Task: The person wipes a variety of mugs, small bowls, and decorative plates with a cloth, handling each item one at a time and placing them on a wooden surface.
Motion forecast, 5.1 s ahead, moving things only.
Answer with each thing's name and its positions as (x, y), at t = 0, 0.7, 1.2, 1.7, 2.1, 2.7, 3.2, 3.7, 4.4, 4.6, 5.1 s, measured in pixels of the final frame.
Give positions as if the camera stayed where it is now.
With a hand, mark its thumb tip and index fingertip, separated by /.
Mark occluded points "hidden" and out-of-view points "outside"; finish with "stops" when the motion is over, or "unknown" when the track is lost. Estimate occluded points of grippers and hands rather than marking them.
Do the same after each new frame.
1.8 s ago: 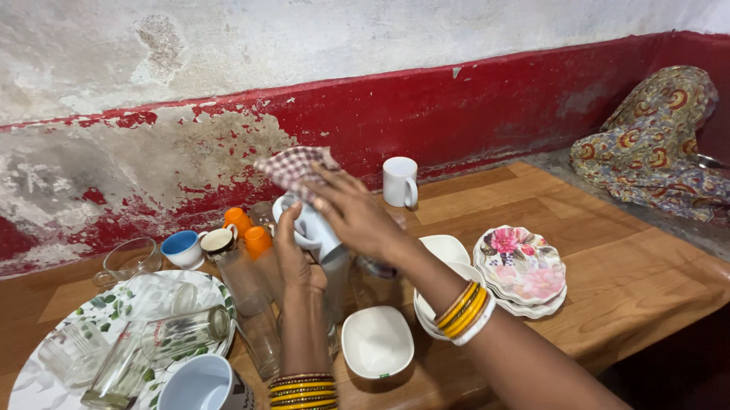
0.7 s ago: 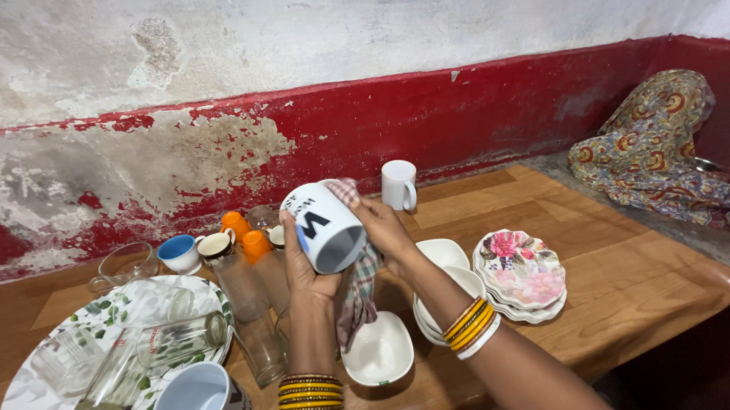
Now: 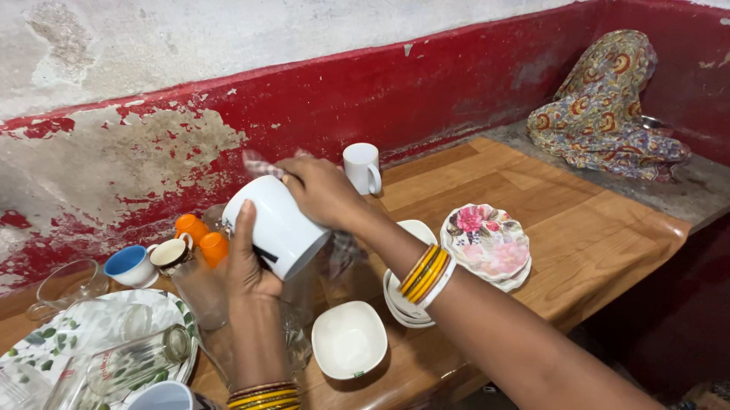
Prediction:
white mug with printed logo: (276, 227) (260, 228) (264, 231) (270, 205) (287, 184) (308, 169) (298, 185) (304, 192) (290, 221) (300, 244) (303, 254)
checkered cloth: (340, 241) (333, 233) (321, 228) (335, 247) (340, 224) (336, 238) (322, 179) (348, 195) (323, 225) (328, 245) (346, 271)
left hand: (240, 207)/(253, 197) (207, 224)/(239, 207) (241, 208)/(247, 204) (313, 237)/(290, 154) (314, 225)/(308, 145) (313, 216)/(316, 153) (266, 144)/(291, 147) (256, 164)/(285, 157) (241, 223)/(257, 209) (250, 225)/(266, 211) (255, 247)/(271, 229)
right hand: (286, 175)/(280, 160) (310, 198)/(289, 182) (309, 203)/(281, 184) (306, 161)/(297, 155) (322, 158)/(317, 149) (345, 146)/(342, 152) (323, 195)/(312, 170) (296, 154)/(290, 148) (309, 156)/(296, 162) (277, 219)/(272, 193) (318, 203)/(309, 201)

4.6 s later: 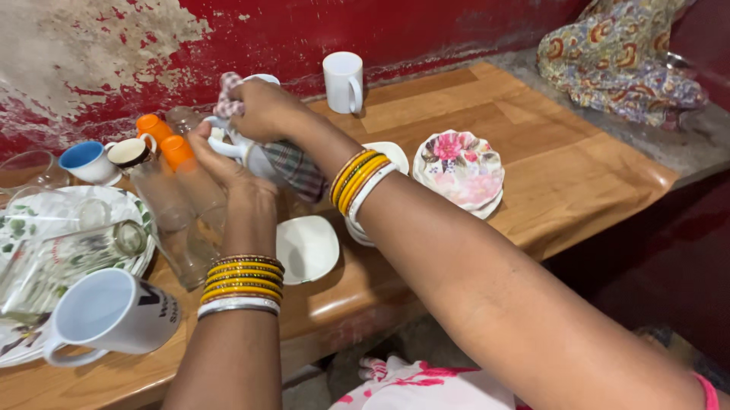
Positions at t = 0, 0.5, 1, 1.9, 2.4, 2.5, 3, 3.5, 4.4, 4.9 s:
white mug with printed logo: (258, 154) (258, 163) (275, 168) (279, 181) (268, 185) (270, 178) (281, 150) (258, 182) (238, 175) (221, 146)
checkered cloth: (291, 159) (307, 187) (323, 189) (322, 202) (315, 206) (314, 203) (314, 209) (309, 213) (306, 209) (294, 186)
left hand: (199, 125)/(221, 113) (202, 149)/(223, 132) (215, 159)/(234, 139) (244, 163)/(260, 152) (236, 157)/(251, 147) (234, 160)/(251, 147) (230, 168)/(228, 160) (221, 150)/(254, 143) (190, 169)/(228, 139) (189, 116)/(226, 111)
right hand: (235, 124)/(231, 95) (278, 110)/(271, 108) (309, 117)/(299, 114) (279, 152)/(269, 137) (277, 143)/(272, 127) (278, 150)/(265, 129) (312, 127)/(291, 136) (257, 150)/(241, 125) (259, 150)/(239, 117) (244, 95)/(210, 61)

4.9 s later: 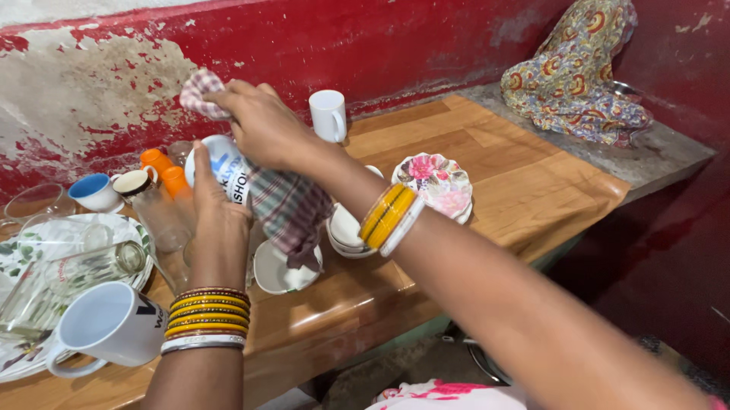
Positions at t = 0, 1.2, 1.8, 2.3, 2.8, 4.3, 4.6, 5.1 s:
white mug with printed logo: (222, 171) (240, 181) (250, 162) (257, 160) (268, 166) (212, 174) (196, 192) (225, 177)
checkered cloth: (285, 199) (297, 195) (324, 171) (318, 167) (352, 213) (320, 199) (314, 226) (309, 214)
left hand: (194, 145)/(227, 141) (206, 158)/(241, 140) (228, 138)/(250, 148) (284, 185)/(217, 114) (290, 209)/(271, 126) (241, 169)/(183, 161) (200, 171)/(195, 178) (202, 157)/(222, 166)
right hand: (241, 123)/(213, 97) (269, 137)/(248, 112) (308, 127)/(299, 112) (276, 137)/(253, 124) (287, 198)/(259, 188) (286, 138)/(268, 122) (281, 182)/(252, 170) (279, 145)/(261, 138)

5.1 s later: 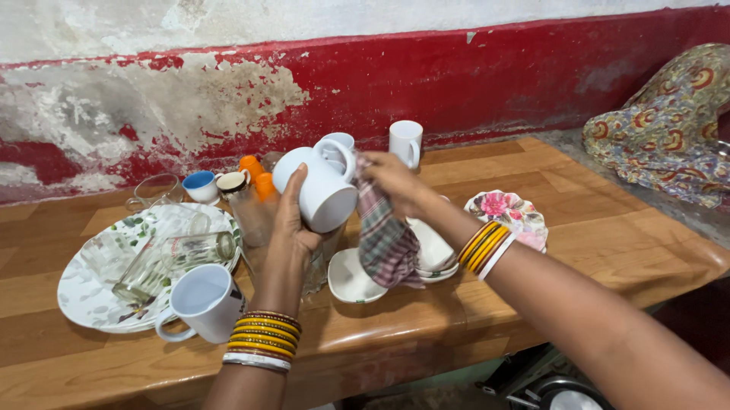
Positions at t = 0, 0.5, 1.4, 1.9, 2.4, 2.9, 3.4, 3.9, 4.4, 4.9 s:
white mug with printed logo: (315, 188) (320, 198) (322, 179) (283, 192) (305, 175) (394, 138) (455, 138) (451, 153) (436, 142) (425, 137)
checkered cloth: (384, 231) (369, 241) (353, 236) (339, 255) (347, 260) stops
left hand: (302, 168)/(312, 178) (298, 171)/(332, 168) (282, 164)/(309, 153) (247, 197)/(281, 156) (261, 175)/(291, 155) (363, 147)/(375, 163) (422, 153)/(415, 150) (415, 138)/(420, 155) (414, 131)/(414, 146) (405, 135)/(417, 149)
right hand: (366, 166)/(350, 158) (330, 182)/(311, 166) (347, 162)/(343, 170) (312, 184)/(304, 155) (345, 153)/(351, 155) (387, 127)/(412, 113) (442, 142)/(458, 105) (440, 163)/(458, 126) (430, 151)/(440, 120) (415, 149)/(427, 118)

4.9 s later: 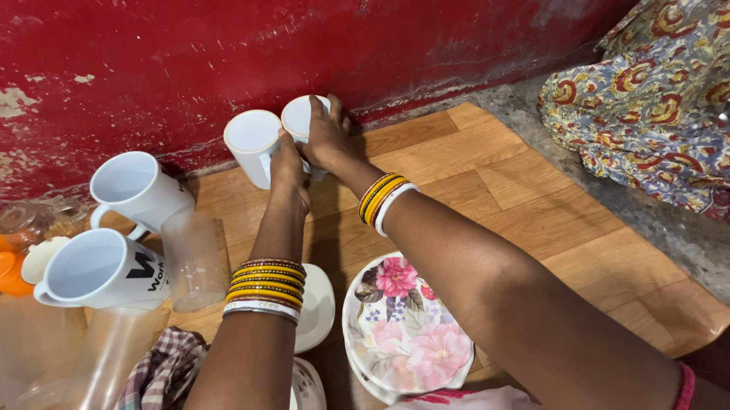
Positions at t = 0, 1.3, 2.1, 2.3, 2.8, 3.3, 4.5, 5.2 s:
white mug with printed logo: (308, 131) (297, 155) stops
checkered cloth: (162, 370) (162, 370) (179, 402) (164, 380) (156, 341) outside (82, 393) outside
small white square bowl with floral print: outside outside outside outside outside (167, 339) (135, 355) (82, 374)
left hand: (278, 130)/(306, 143) (81, 206)/(147, 216) (60, 321)/(88, 333) (119, 382)/(131, 381) (174, 409)/(195, 382) (116, 300)/(132, 288) (85, 310)/(102, 291) outside/(91, 301)
right hand: (299, 150)/(314, 95) (167, 225)/(193, 156) (166, 329)/(176, 313) (159, 293)/(175, 281) (172, 266)/(173, 252) (22, 340)/(38, 312) (60, 316)/(74, 299) (22, 339)/(51, 321)

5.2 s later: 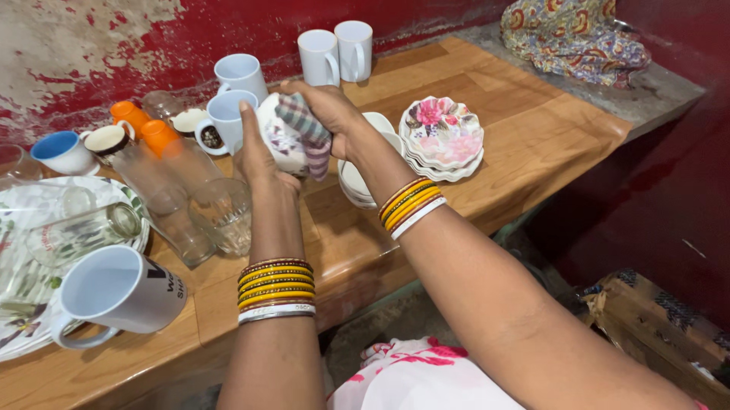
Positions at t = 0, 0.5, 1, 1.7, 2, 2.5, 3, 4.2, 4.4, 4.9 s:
checkered cloth: (306, 131) (309, 153) (306, 148) (308, 150) (313, 145) (303, 138) (306, 163) (317, 110) (256, 99) (307, 155)
small white square bowl with floral print: (285, 136) (285, 143) (289, 156) (295, 142) (302, 141) (274, 141) (274, 134) (268, 147) (271, 144) (259, 105)
left hand: (241, 98)/(274, 104) (242, 115)/(290, 118) (235, 119)/(285, 116) (260, 110)/(284, 116) (270, 110)/(287, 104) (255, 111)/(256, 109) (263, 104)/(271, 104) (239, 130)/(249, 118) (256, 119)/(265, 109) (226, 118)/(235, 98)
right hand: (281, 86)/(272, 98) (285, 125)/(277, 124) (278, 122)/(258, 120) (303, 111)/(297, 119) (312, 109)/(305, 89) (306, 110)/(307, 93) (278, 146)/(276, 134) (314, 92)/(311, 59) (254, 120)/(249, 88) (303, 104)/(300, 111)

